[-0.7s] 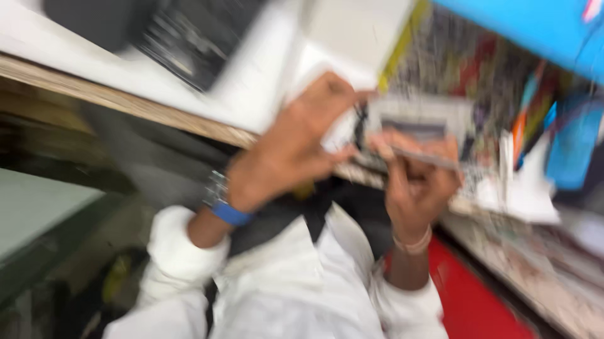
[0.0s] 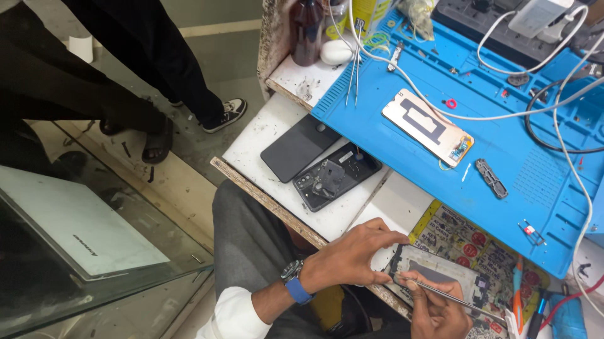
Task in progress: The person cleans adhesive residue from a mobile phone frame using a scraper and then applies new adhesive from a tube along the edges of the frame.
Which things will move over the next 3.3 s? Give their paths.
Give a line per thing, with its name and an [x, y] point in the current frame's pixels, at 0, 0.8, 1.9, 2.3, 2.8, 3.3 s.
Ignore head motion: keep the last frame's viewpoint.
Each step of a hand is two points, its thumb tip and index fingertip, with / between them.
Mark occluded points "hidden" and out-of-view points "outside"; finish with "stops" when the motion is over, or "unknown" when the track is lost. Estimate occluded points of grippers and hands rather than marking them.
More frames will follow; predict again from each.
thin metal scraper: [458, 301] [452, 291] [461, 324] [459, 314] [455, 310] [454, 312]
grey phone frame: [437, 278] [440, 286] [450, 299] [446, 288] stops
left hand: [387, 283]/[407, 237] [389, 293]/[405, 249] [399, 305]/[421, 263] [399, 296]/[420, 253] stops
right hand: [413, 278]/[420, 284] [414, 276]/[419, 279] [421, 305]/[432, 309] [424, 288]/[437, 298] [420, 287]/[433, 295] [415, 290]/[428, 297]

